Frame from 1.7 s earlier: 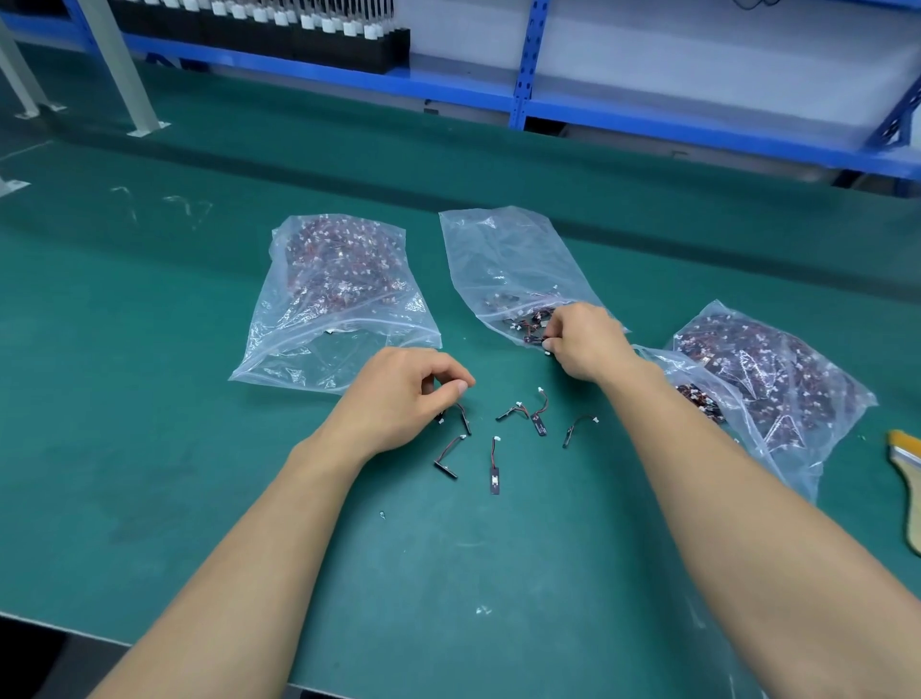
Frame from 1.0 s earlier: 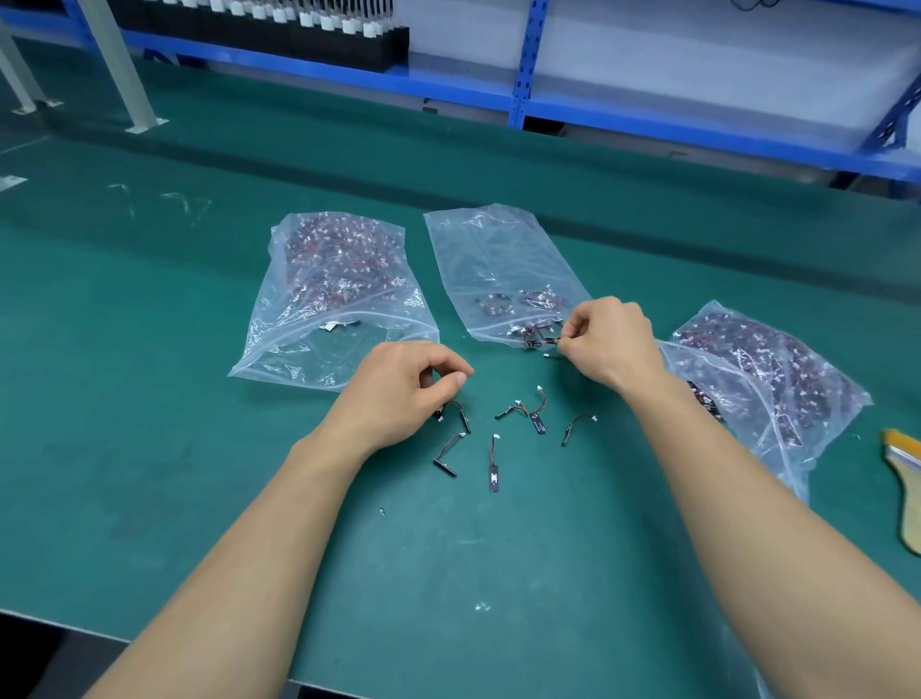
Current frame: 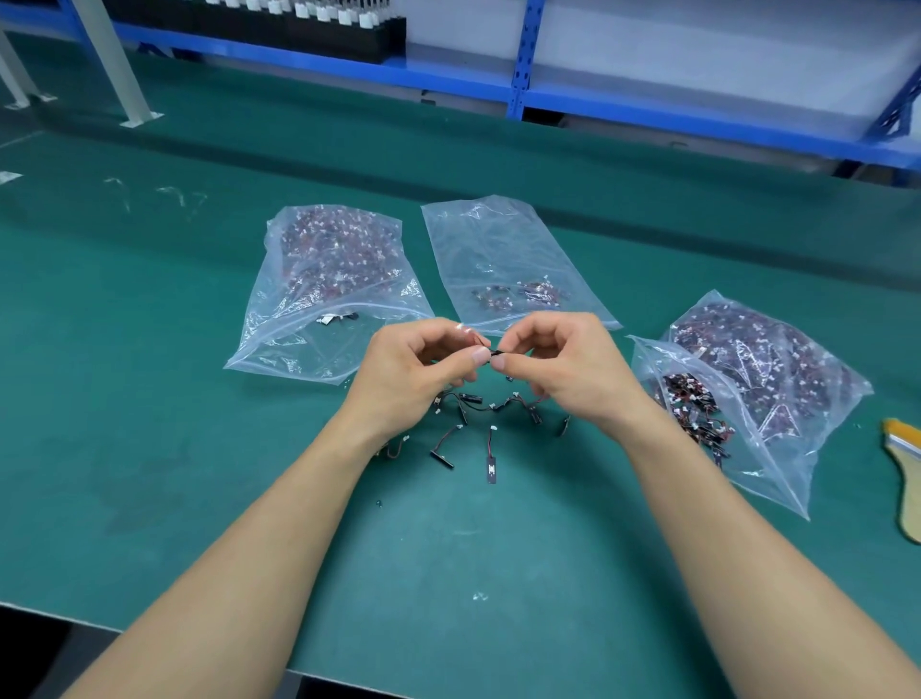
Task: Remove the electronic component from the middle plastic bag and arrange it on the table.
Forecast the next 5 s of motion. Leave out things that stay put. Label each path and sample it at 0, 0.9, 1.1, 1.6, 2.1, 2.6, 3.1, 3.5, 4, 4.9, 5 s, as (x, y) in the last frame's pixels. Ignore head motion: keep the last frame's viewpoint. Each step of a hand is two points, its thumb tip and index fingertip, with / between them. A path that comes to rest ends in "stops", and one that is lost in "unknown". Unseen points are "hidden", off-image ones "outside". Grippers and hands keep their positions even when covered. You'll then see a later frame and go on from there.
small circuit strip with red wire and white plug: (492, 350) (436, 318) (438, 318) (447, 326) (447, 327) (450, 330) (454, 335) (455, 335) (458, 337) (507, 387) (503, 384)
small wired circuit strip: (389, 451) (383, 450) (411, 441) (548, 476) stops
small purple wired circuit strip: hidden (516, 371) (516, 371) (516, 371) (508, 365) (576, 360) (614, 368) (603, 388) (581, 477) stops
small circuit strip with long wire: hidden hidden hidden hidden hidden hidden hidden hidden hidden (580, 378) (603, 390)
left hand: (486, 352)/(488, 350) (433, 314)/(433, 319) (434, 311)/(435, 317) (442, 320)/(443, 324) (442, 321)/(443, 326) (446, 325)/(447, 330) (447, 328)/(447, 334) (446, 328)/(447, 334) (451, 331)/(453, 335) (509, 387)/(502, 367) (504, 381)/(495, 360)
right hand: (489, 359)/(505, 359) (390, 435)/(375, 429) (437, 435)/(420, 440) (555, 419)/(536, 419) (515, 359)/(510, 363) (578, 367)/(580, 357) (617, 369)/(625, 356) (608, 381)/(610, 372) (592, 418)/(589, 413) (585, 389)/(590, 385) (609, 401)/(613, 399)

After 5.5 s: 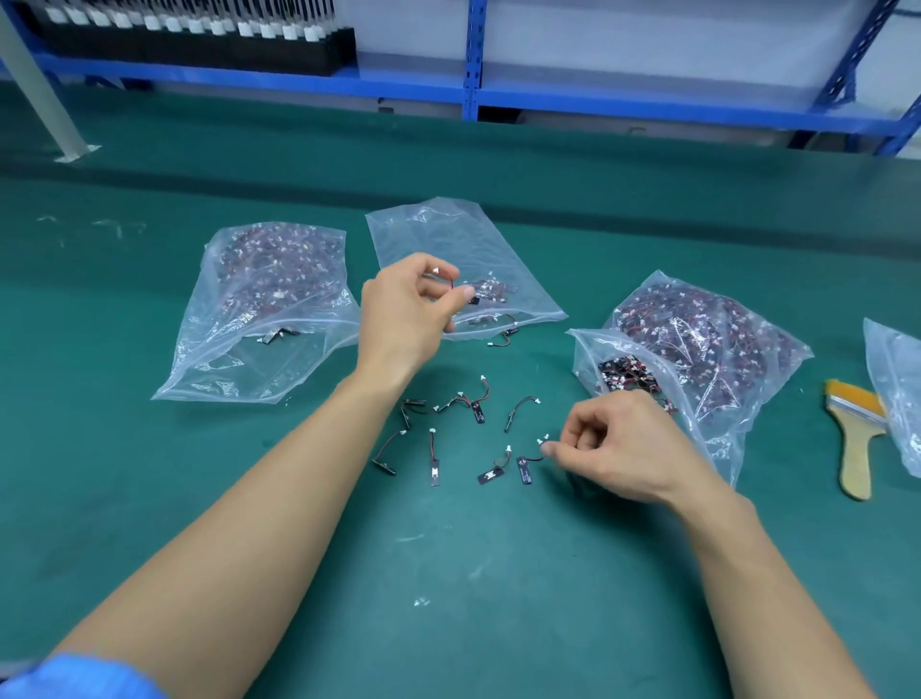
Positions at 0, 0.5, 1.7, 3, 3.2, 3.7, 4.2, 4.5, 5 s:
small black wired circuit strip: (406, 418) (406, 418) hidden (404, 432) (407, 412) (454, 310) hidden hidden hidden
small circuit strip with long wire: (553, 451) (565, 482) stops
left hand: (468, 289)/(456, 281) (439, 325)/(455, 296) (402, 420)/(402, 391) (402, 431)/(412, 426) (400, 413)/(408, 415) (443, 309)/(451, 309) (415, 339)/(442, 334) (412, 394)/(437, 400) (420, 395)/(444, 386)
right hand: (544, 449)/(574, 460) (552, 417)/(567, 433) (477, 415)/(478, 396) (544, 361)/(532, 355) (545, 361)/(533, 355) (537, 364)/(527, 359) (514, 381)/(502, 376) (485, 414)/(471, 399) (488, 415)/(486, 407)

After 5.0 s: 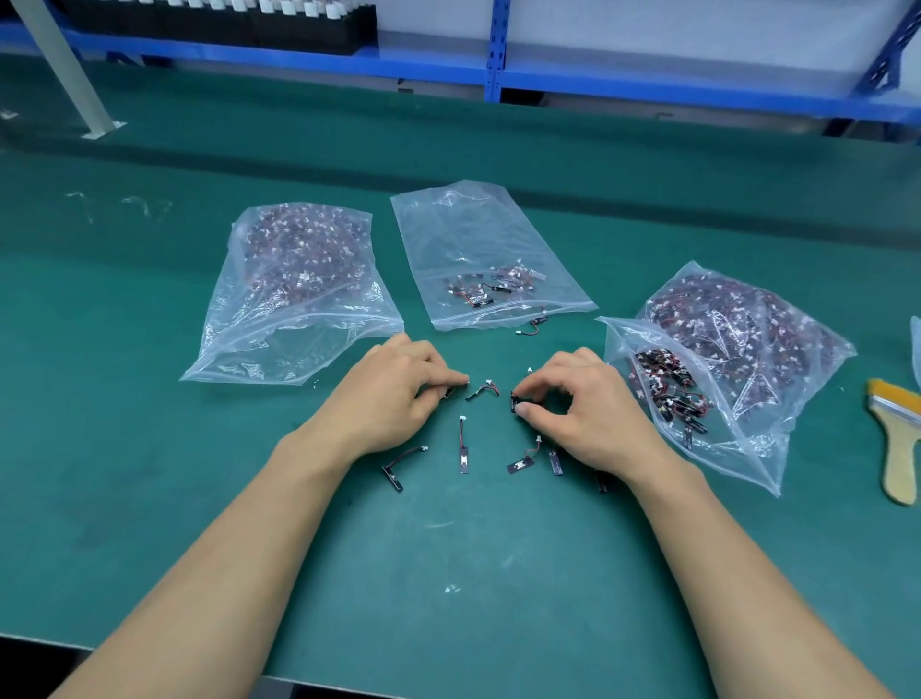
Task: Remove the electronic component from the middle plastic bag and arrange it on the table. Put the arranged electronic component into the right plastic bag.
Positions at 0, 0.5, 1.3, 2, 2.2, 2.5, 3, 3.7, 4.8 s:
left hand: (447, 384)/(472, 375) (452, 382)/(492, 383) (386, 335)/(417, 323) (390, 341)/(413, 320) (389, 340)/(413, 320) (392, 340)/(415, 321) (394, 341)/(417, 321) (586, 477)/(521, 367) (559, 493)/(555, 396)
right hand: (516, 406)/(514, 398) (541, 402)/(517, 385) (580, 361)/(572, 350) (584, 360)/(574, 354) (583, 361)/(573, 356) (582, 361)/(571, 357) (580, 362)/(570, 358) (574, 359)/(568, 356) (577, 408)/(556, 396)

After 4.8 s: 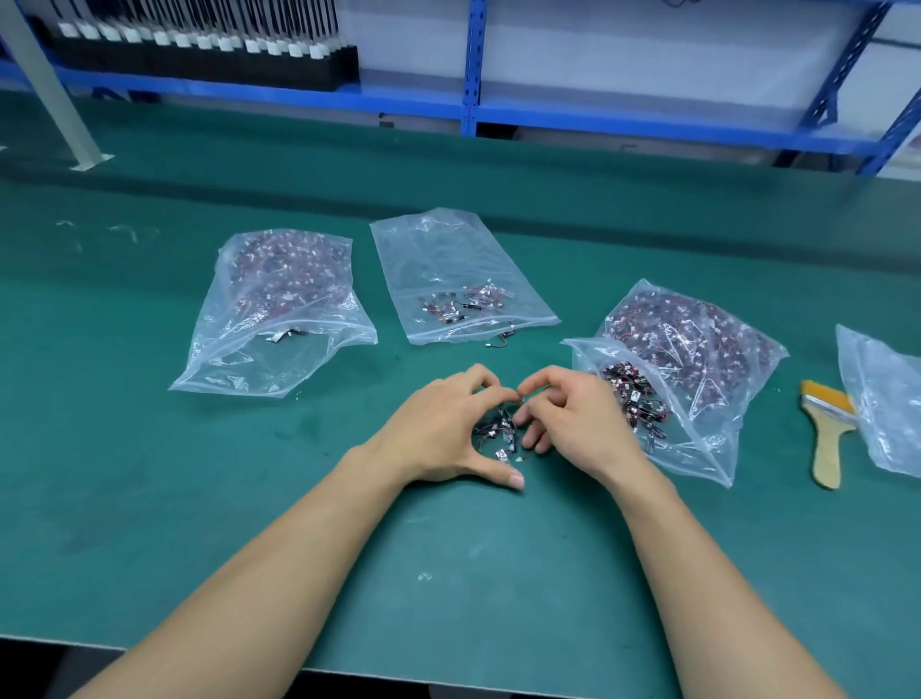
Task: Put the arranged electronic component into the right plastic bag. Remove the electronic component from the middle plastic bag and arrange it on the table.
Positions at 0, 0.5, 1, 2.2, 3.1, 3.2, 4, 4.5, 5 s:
full clear zip bag of components: (682, 369) (706, 348) (674, 359) (682, 367) stops
gathered bunch of wired circuit strips: (499, 431) (515, 427) (505, 413) (614, 382) hidden hidden hidden hidden hidden
small wired circuit strip: hidden hidden hidden (494, 423) (568, 421) (626, 400) hidden hidden hidden
left hand: (523, 485)/(520, 398) (536, 439)/(524, 423) (509, 415)/(508, 410) (616, 391)/(635, 364) (580, 408)/(562, 414) (632, 404)/(618, 401) (489, 380)/(497, 374) (458, 326)/(472, 310) (446, 388)/(456, 390)
right hand: (541, 409)/(520, 399) (584, 357)/(585, 346) (654, 360)/(633, 334) (643, 345)/(624, 333) (639, 349)/(620, 340) (637, 352)/(620, 342) (517, 353)/(504, 308) (509, 351)/(500, 330) (508, 352)/(494, 331)

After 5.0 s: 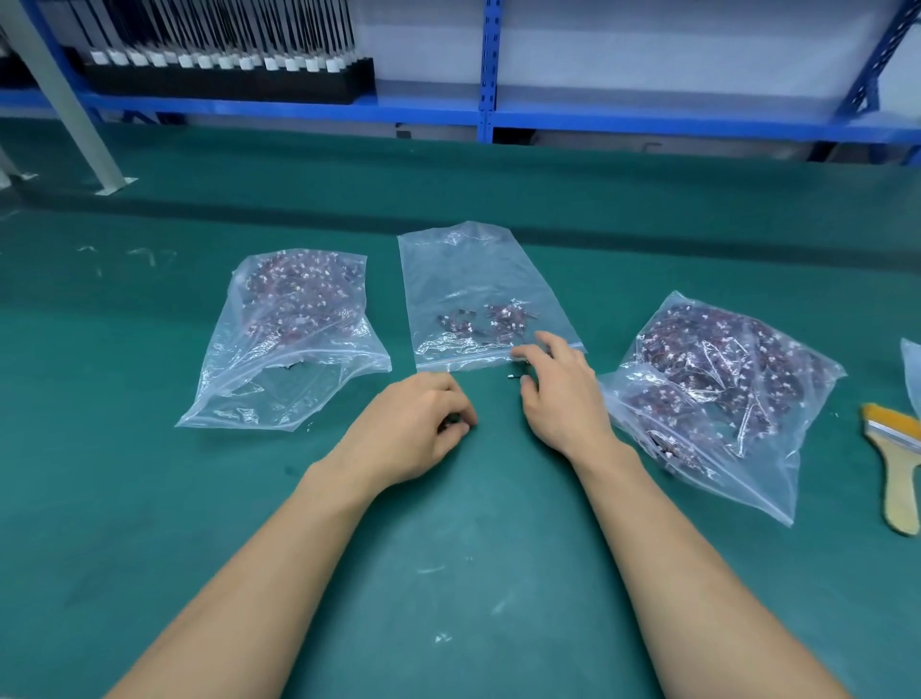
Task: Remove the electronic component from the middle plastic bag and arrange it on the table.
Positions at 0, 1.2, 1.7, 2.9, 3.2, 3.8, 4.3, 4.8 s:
nearly empty clear zip bag: (479, 298) (479, 298) (479, 298) (485, 287) (487, 295) (496, 306) stops
small black circuit strip with white plug: (521, 372) (502, 434) (502, 434) (502, 434) (502, 434) hidden hidden hidden
small black wired circuit strip: hidden (444, 447) (444, 447) (444, 447) (444, 447) (444, 447) (461, 430) (483, 448)
tangled clump of wired circuit strips: hidden hidden hidden (486, 351) (495, 383) (503, 431) (508, 432) (514, 431)
left hand: (464, 420)/(475, 421) (484, 382)/(480, 361) (484, 382)/(478, 346) (448, 356)/(471, 313) (450, 359)/(470, 320) (431, 419)/(448, 408) (461, 436)/(466, 427) (444, 443)/(448, 436)
right hand: (530, 377)/(515, 355) (510, 408)/(506, 401) (508, 398)/(503, 392) (501, 355)/(484, 351) (514, 380)/(499, 374) (515, 426)/(519, 426) (502, 427)/(503, 414) (499, 434)/(498, 422)

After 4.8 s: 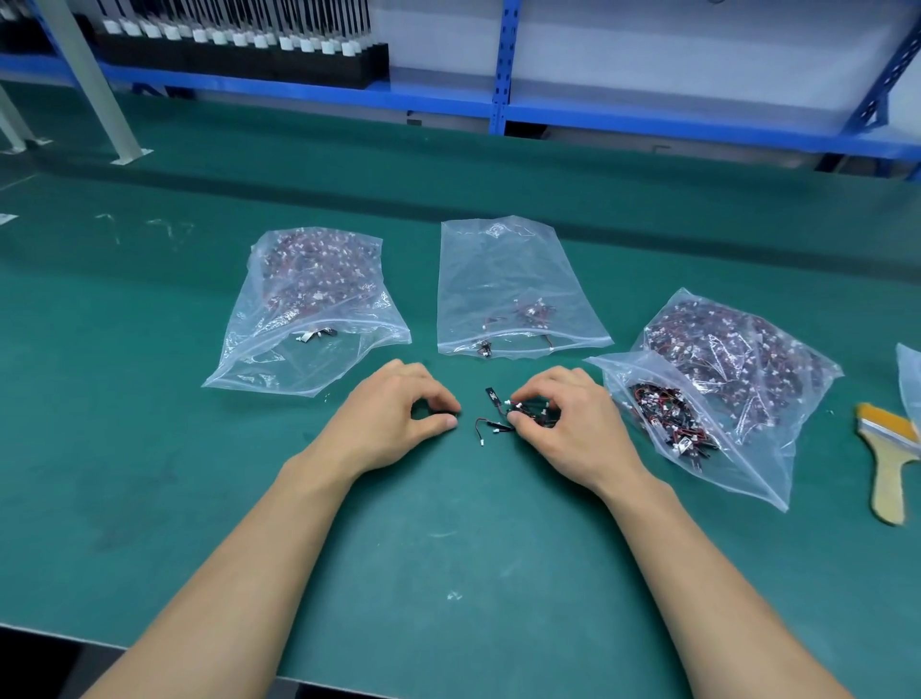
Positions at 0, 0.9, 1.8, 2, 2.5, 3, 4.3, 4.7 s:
small black wired circuit strip: (492, 427) (492, 427) (481, 410) (480, 411) (480, 417) (469, 406) (497, 410) (511, 427)
tangled clump of wired circuit strips: (524, 411) (530, 410) (534, 412) (535, 413) (536, 413) (539, 420) (555, 400) (559, 402)
left hand: (457, 418)/(461, 412) (436, 424)/(448, 415) (474, 406)/(483, 406) (470, 397)/(483, 385) (453, 383)/(486, 358) (470, 416)/(472, 415) (487, 387)/(505, 398) (507, 379)/(523, 375)
right hand: (510, 412)/(509, 401) (522, 419)/(530, 421) (523, 414)/(530, 420) (525, 413)/(529, 419) (527, 414)/(530, 420) (537, 405)/(541, 420) (559, 375)/(552, 394) (561, 378)/(553, 397)

